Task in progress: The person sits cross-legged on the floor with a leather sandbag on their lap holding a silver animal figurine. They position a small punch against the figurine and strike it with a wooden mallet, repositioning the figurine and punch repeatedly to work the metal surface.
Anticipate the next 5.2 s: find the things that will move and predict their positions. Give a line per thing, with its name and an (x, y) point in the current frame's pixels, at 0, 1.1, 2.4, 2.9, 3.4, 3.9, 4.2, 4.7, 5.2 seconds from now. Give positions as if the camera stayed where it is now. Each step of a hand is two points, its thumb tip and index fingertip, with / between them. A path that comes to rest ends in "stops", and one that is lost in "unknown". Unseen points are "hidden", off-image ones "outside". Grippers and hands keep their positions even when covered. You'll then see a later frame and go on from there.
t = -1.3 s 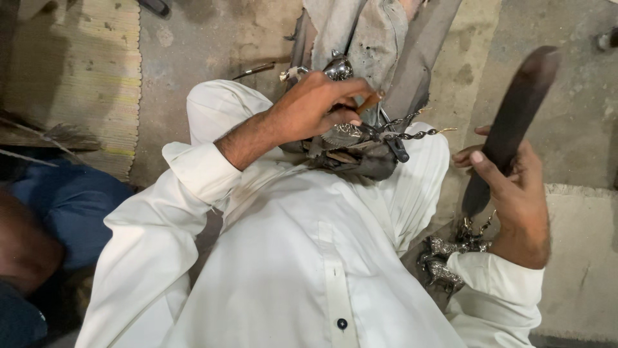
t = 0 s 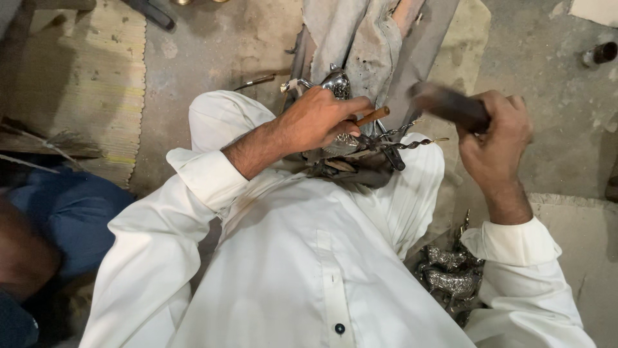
dark wooden mallet stick: (465, 112) (466, 115) (465, 122) (470, 124) (470, 115) (511, 104) (462, 126) (460, 124) (486, 115)
small orange-brown punch: (370, 118) (373, 120) (376, 119) (376, 121) (376, 118) (379, 119) (378, 121) stops
left hand: (361, 132)/(366, 112) (362, 134)/(375, 114) (369, 135)/(373, 110) (365, 134)/(372, 113) (365, 132)/(373, 111) (367, 132)/(375, 111) (367, 132)/(376, 112) (367, 135)/(378, 115) (368, 136)/(381, 114)
right hand: (464, 115)/(479, 108) (460, 119)/(474, 112) (463, 128)/(467, 119) (467, 125)/(469, 115) (462, 123)/(473, 115) (459, 119)/(476, 113) (455, 126)/(467, 120) (455, 124)/(468, 120) (460, 124)/(474, 122)

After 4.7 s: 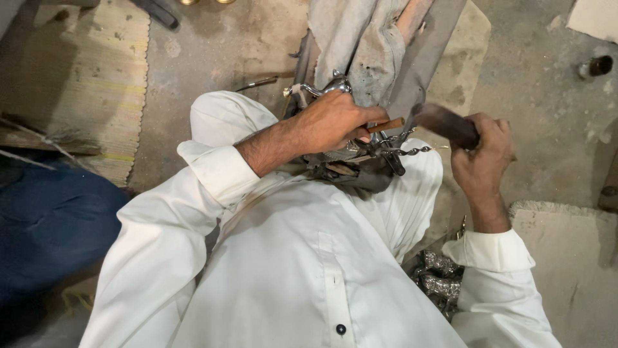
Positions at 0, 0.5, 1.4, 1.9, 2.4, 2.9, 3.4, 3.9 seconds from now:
dark wooden mallet stick: (461, 130) (487, 122) (485, 124) (462, 137) (459, 113) (466, 96) (474, 86) (478, 83)
small orange-brown punch: (382, 127) (385, 128) (382, 127) (359, 98) (343, 123) (330, 128) (330, 120) (334, 118)
left hand: (370, 139)/(382, 119) (371, 140)/(385, 119) (367, 139)/(379, 120) (355, 118)/(361, 94) (352, 137)/(344, 120) stops
right hand: (456, 130)/(469, 127) (462, 130)/(475, 130) (460, 134)/(476, 126) (457, 146)/(464, 131) (445, 125)/(463, 114) (458, 98)/(444, 87) (461, 89)/(450, 76) (466, 86)/(459, 71)

